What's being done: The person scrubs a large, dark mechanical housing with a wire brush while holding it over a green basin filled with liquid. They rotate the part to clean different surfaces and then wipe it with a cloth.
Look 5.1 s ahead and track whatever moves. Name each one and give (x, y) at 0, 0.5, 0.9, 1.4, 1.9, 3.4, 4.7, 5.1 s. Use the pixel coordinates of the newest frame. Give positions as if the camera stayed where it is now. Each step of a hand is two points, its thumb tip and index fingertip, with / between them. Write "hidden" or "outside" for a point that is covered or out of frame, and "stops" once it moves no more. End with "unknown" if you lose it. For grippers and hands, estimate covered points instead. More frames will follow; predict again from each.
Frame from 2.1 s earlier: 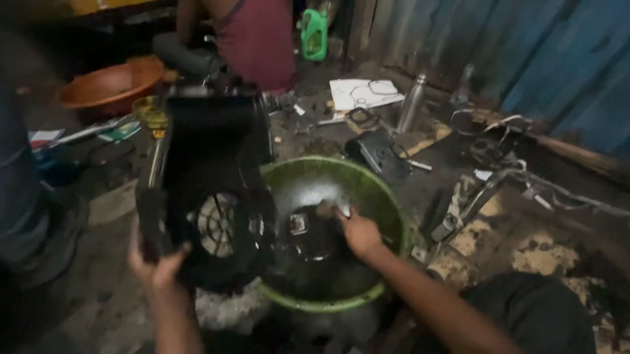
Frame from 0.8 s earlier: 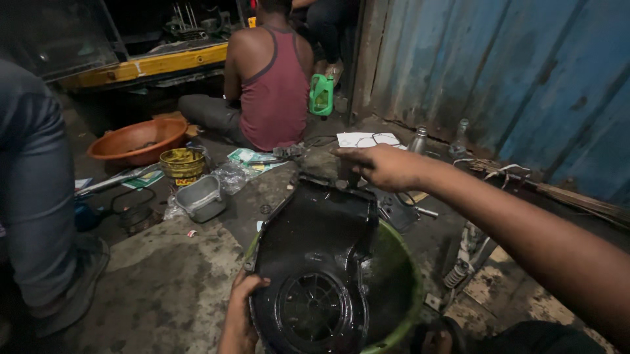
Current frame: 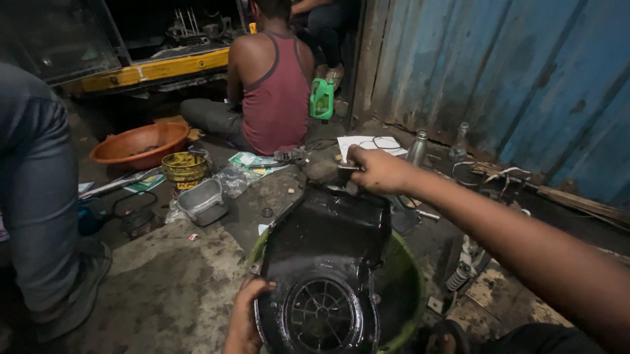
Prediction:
black fan housing with round grille: (323, 273) (325, 276) (331, 277) (335, 277) (336, 274) (298, 266) (356, 213) (333, 228)
small wire brush: (327, 168) (321, 178) (336, 169) (335, 176) (344, 176) (410, 194) (427, 246) (424, 248)
left hand: (266, 284)/(271, 270) (267, 281)/(273, 275) (276, 283)/(280, 272) (279, 284)/(281, 263) (279, 280)/(285, 259) (238, 303)/(241, 275) (333, 281)/(310, 231) (321, 282)/(293, 234)
right hand: (354, 179)/(351, 160) (337, 192)/(336, 176) (350, 182)/(337, 160) (340, 186)/(333, 166) (362, 183)/(339, 163) (425, 207)/(417, 189) (427, 249)/(428, 239) (425, 253)/(423, 237)

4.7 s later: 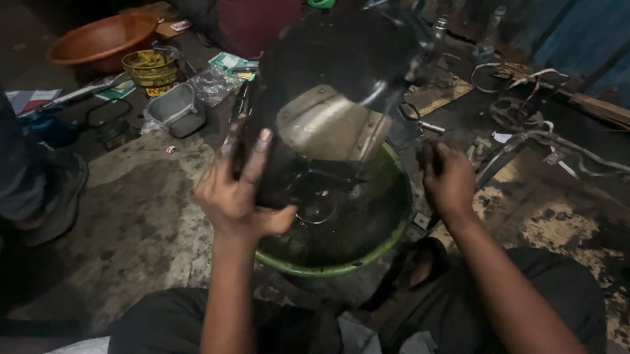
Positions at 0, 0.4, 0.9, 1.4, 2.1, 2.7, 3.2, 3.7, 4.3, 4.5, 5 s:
black fan housing with round grille: (330, 108) (301, 129) (262, 125) (268, 118) (266, 119) (292, 128) (337, 143) (344, 140) (360, 147) (354, 144) (355, 147)
small wire brush: (426, 155) (423, 158) (369, 186) hidden hidden hidden hidden hidden hidden hidden hidden
grey cloth rag: (374, 337) (374, 337) (374, 337) (423, 311) (479, 281) (506, 277) (387, 144) (364, 115) (372, 128) (347, 188) (336, 124)
left hand: (300, 194)/(265, 132) (287, 194)/(242, 135) (257, 177)/(207, 136) (232, 196)/(206, 152) (222, 189)/(229, 172) (241, 188)/(246, 175) (282, 193)/(277, 160) (291, 197)/(277, 160) (301, 199)/(292, 174) (297, 201)/(295, 163) (294, 194)/(295, 175)
right hand: (426, 158)/(429, 146) (423, 164)/(424, 145) (372, 206)/(368, 181) (388, 267)/(373, 229) (437, 259)/(429, 214) (538, 286)/(532, 237) (391, 143)/(391, 140) (340, 150)/(339, 138) (359, 170)/(353, 160) (318, 222)/(312, 206) (332, 171)/(330, 167)

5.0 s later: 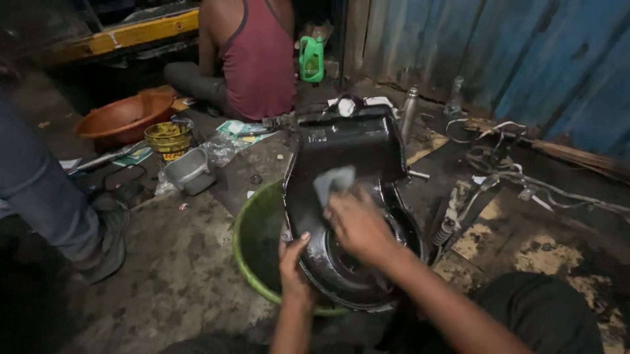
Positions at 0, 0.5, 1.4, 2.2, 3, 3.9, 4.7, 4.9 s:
black fan housing with round grille: (349, 202) (360, 209) (370, 226) (330, 206) (320, 208) (339, 208) (326, 201) (318, 199)
grey cloth rag: (335, 185) (329, 187) (366, 186) (345, 227) (370, 241) (331, 232) (340, 238) (338, 234)
left hand: (302, 245)/(302, 228) (308, 243)/(311, 230) (313, 227)/(317, 216) (279, 237)/(271, 209) (265, 239)/(259, 211) (285, 237)/(268, 207) (278, 241)/(258, 200) (268, 241)/(247, 200)
right hand: (333, 222)/(332, 219) (342, 221)/(330, 203) (386, 184)/(382, 166) (382, 203)/(368, 204) (397, 214)/(391, 204) (342, 225)/(335, 210) (354, 224)/(345, 206) (350, 234)/(345, 218)

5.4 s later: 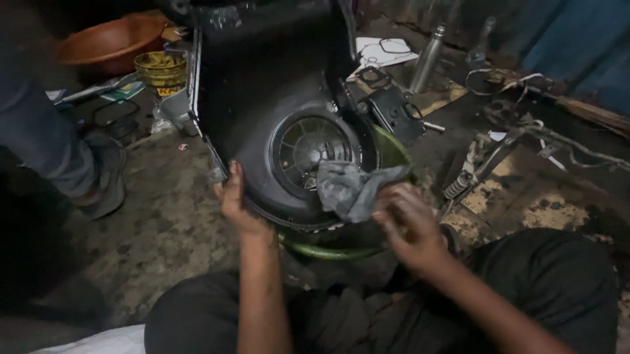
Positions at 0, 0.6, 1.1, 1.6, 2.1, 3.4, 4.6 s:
black fan housing with round grille: (281, 113) (300, 114) (315, 122) (326, 125) (312, 127) (328, 129) (324, 143)
grey cloth rag: (352, 190) (381, 180) (372, 199) (370, 214) (419, 206) (380, 224) (419, 173)
left hand: (236, 174)/(236, 163) (250, 185)/(230, 165) (276, 174)/(241, 132) (285, 172)/(248, 124) (264, 174)/(241, 135) (285, 182)/(262, 131) (236, 182)/(249, 152)
right hand: (374, 213)/(376, 208) (386, 223)/(376, 204) (351, 225)/(356, 202) (392, 217)/(383, 208) (451, 220)/(469, 171) (389, 195)/(373, 185) (431, 204)/(429, 179)

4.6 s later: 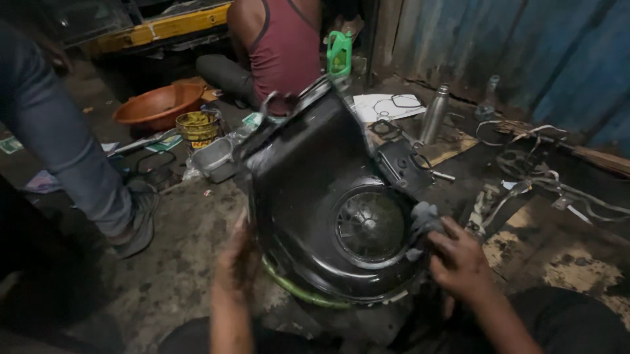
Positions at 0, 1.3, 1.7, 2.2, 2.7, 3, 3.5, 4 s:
black fan housing with round grille: (330, 197) (321, 207) (342, 208) (349, 202) (391, 204) (359, 213) (336, 211) (330, 210)
grey cloth rag: (423, 226) (469, 217) (397, 220) (404, 234) (353, 253) (375, 287) (388, 233) (384, 248)
left hand: (248, 230)/(262, 202) (260, 236)/(255, 229) (299, 246)/(279, 234) (303, 242)/(291, 238) (340, 266)/(332, 258) (309, 244)/(291, 230) (283, 238)/(257, 218) (280, 230)/(255, 218)
right hand: (437, 257)/(433, 233) (492, 212)/(493, 196) (398, 238)/(389, 224) (405, 232)/(412, 212) (351, 269)/(355, 255) (377, 274)/(368, 265) (404, 264)/(389, 236) (393, 277)/(386, 252)

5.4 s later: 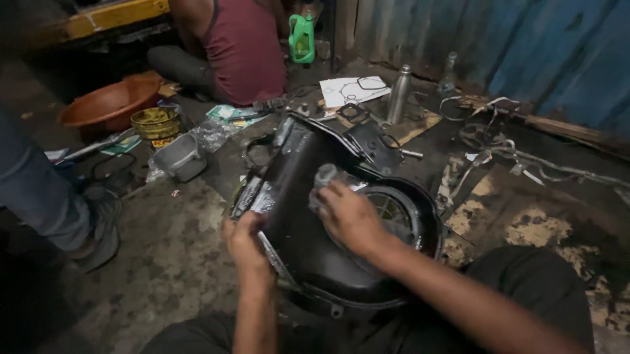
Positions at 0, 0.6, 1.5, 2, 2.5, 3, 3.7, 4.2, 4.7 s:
black fan housing with round grille: (333, 218) (361, 232) (369, 228) (355, 214) (345, 219) (331, 218) (352, 209) (355, 222) (357, 219)
grey cloth rag: (324, 184) (328, 187) (334, 187) (323, 185) (320, 197) (319, 180) (344, 147) (329, 172) (344, 167)
left hand: (251, 213)/(247, 201) (276, 208)/(273, 194) (281, 198)/(289, 189) (261, 204)/(262, 192) (239, 204)/(245, 190) (239, 202)/(249, 193) (286, 206)/(281, 195) (294, 208)/(281, 195) (308, 196)/(310, 185)
right hand: (330, 205)/(327, 189) (329, 195)/(331, 171) (325, 186)/(324, 163) (326, 207)/(318, 188) (324, 204)/(320, 193) (333, 210)/(331, 205) (359, 147)/(358, 118) (347, 182)/(334, 163) (346, 189)/(349, 169)

